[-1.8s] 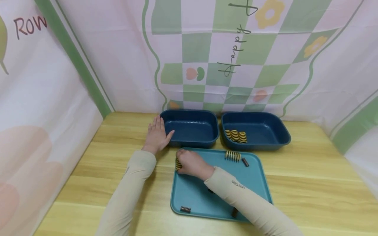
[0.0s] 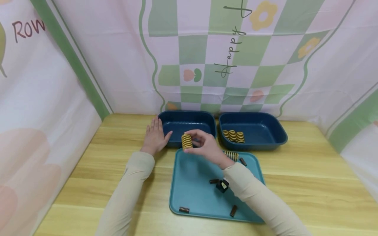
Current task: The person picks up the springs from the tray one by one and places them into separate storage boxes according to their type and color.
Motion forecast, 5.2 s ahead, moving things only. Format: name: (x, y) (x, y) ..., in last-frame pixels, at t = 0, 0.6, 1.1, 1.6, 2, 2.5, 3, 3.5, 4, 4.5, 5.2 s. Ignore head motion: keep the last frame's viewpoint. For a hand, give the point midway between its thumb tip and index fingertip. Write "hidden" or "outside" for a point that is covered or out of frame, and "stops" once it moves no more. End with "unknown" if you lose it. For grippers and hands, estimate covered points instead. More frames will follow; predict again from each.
large yellow spring: (187, 142) (202, 135) (221, 128) (244, 128) (249, 132) (247, 135) stops
right hand: (192, 142) (208, 135) (227, 128) (248, 128) (254, 132) (253, 134) (252, 134) (251, 135) (246, 134) (237, 154) (238, 158)

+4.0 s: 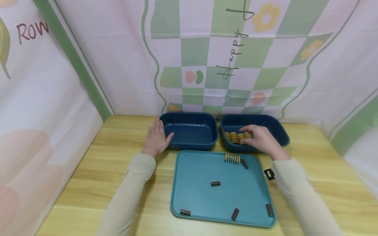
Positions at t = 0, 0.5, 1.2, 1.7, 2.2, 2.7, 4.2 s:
large yellow spring: (233, 159) (233, 159) (231, 158) (232, 158) (228, 160) (228, 157) (256, 136)
right hand: (248, 136) (239, 156) (240, 160) (238, 160) (235, 161) (236, 156) (265, 138)

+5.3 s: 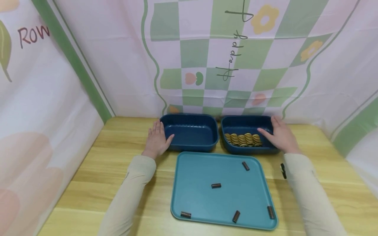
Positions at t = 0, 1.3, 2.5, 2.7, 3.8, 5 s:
small brown spring: (216, 186) (216, 186) hidden hidden (218, 164) (182, 133)

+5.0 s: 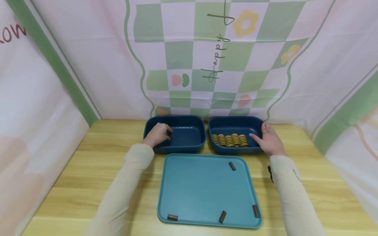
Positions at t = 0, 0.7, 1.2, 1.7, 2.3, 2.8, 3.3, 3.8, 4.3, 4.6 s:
small brown spring: (172, 217) (172, 217) (172, 217) (172, 217) (172, 217) (173, 215) (174, 215) (174, 215) (175, 214) (182, 206)
left hand: (180, 136) (175, 139) (178, 134) (188, 174) (181, 214) (180, 213) (180, 213) (180, 212) (181, 213) (189, 207)

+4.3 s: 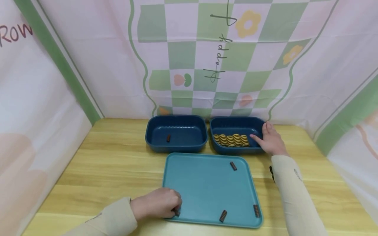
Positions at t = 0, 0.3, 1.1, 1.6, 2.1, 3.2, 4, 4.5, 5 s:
small brown spring: (177, 212) (184, 205) (185, 176) (182, 157) (179, 140) hidden hidden (157, 134) (157, 134)
left hand: (182, 211) (190, 206) (193, 177) (189, 157) (186, 141) (171, 133) (170, 132) (217, 161) (232, 215)

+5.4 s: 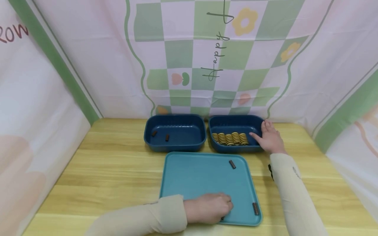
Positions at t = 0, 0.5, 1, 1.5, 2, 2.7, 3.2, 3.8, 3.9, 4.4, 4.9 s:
small brown spring: (223, 216) (223, 214) (223, 211) (230, 194) (225, 182) (220, 175) (200, 149) (174, 133) (172, 133) hidden hidden
left hand: (235, 212) (236, 212) (233, 211) (238, 194) (233, 182) (227, 175) (209, 150) (184, 134) (181, 136) stops

